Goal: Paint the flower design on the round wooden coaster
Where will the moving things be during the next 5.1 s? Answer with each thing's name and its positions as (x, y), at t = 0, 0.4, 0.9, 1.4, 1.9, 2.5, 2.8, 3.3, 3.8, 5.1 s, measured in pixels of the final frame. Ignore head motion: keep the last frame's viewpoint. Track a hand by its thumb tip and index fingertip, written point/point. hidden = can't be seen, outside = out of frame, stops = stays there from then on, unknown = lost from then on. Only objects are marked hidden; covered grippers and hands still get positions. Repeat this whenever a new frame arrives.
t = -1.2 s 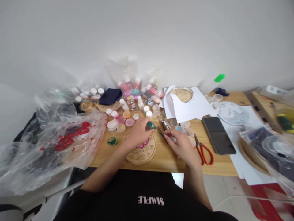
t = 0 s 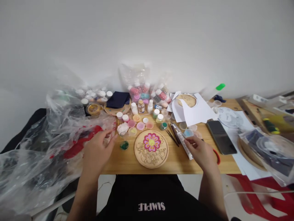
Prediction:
clear lidded cup of green paint: (124, 145) (124, 145) (124, 145) (124, 145) (124, 145) (124, 145) (124, 145) (132, 143) (134, 143) (131, 143)
clear lidded plastic cup: hidden hidden hidden hidden (141, 129) (144, 138) (146, 136) (136, 138) (134, 138) (116, 144)
left hand: (116, 135)/(113, 131) (113, 139)/(113, 135) (123, 118)/(122, 115) (124, 107)/(122, 110) (134, 126)/(136, 124) (118, 146)/(116, 135) (126, 151)/(122, 141) (135, 149)/(130, 137) (138, 147)/(130, 135) (134, 148)/(127, 137)
right hand: (184, 140)/(184, 141) (173, 129)/(173, 130) (180, 135)/(179, 136) (181, 138)/(179, 139) (148, 140)/(147, 120) (148, 145)/(144, 132) (149, 143)/(147, 132) (144, 145)/(133, 135) (145, 141)/(128, 134) (128, 145)/(115, 137)

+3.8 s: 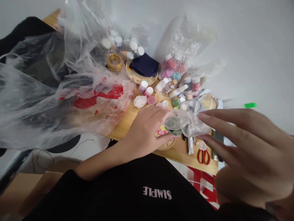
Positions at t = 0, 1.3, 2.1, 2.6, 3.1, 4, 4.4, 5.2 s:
clear lidded cup of green paint: (174, 126) (175, 126) (177, 128) (164, 124) (166, 115) (156, 107) (152, 106) (146, 103)
clear lidded plastic cup: (193, 124) (196, 127) (209, 107) (214, 99) (175, 99) (165, 90) stops
left hand: (176, 132)/(175, 117) (175, 132)/(174, 117) (176, 135)/(178, 119) (164, 130)/(167, 116) (166, 121)/(170, 109) (158, 114)/(161, 100) unknown
right hand: (200, 132)/(197, 118) (251, 142)/(250, 126) unknown

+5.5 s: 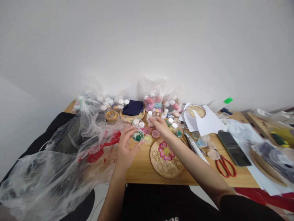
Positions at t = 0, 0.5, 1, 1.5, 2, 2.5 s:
clear lidded cup of green paint: (138, 136) (135, 137) (130, 138) (136, 139) (143, 145) (150, 146)
left hand: (141, 139)/(137, 131) (138, 139)/(135, 132) (133, 140)/(129, 134) (140, 142)/(136, 133) (146, 150)/(142, 141) (155, 151)/(148, 141)
right hand: (148, 117)/(149, 122) (142, 118)/(143, 118) (142, 113)/(138, 113) (204, 125)/(196, 123) (196, 152)/(194, 150) (206, 157)/(203, 157)

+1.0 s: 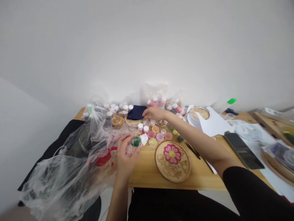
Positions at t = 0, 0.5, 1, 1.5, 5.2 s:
clear lidded cup of green paint: (136, 141) (141, 143) (148, 149) (155, 149) (189, 122)
left hand: (139, 144)/(135, 138) (145, 146)/(141, 137) (152, 153)/(147, 145) (160, 154)/(153, 144) (185, 125)/(195, 115)
right hand: (146, 117)/(142, 118) (207, 126)/(200, 125) (203, 155)/(201, 153) (213, 160)/(211, 161) unknown

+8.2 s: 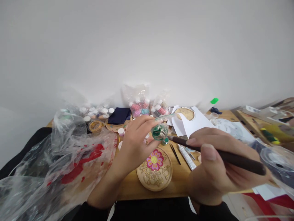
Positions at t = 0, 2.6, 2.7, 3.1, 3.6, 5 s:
palette knife with dark wooden handle: (207, 150) hidden hidden (212, 160) hidden (219, 179)
left hand: (157, 135)/(162, 124) (151, 130)/(157, 121) (151, 130)/(157, 120) (152, 130)/(156, 121) (154, 131)/(157, 123) (157, 131)/(160, 123)

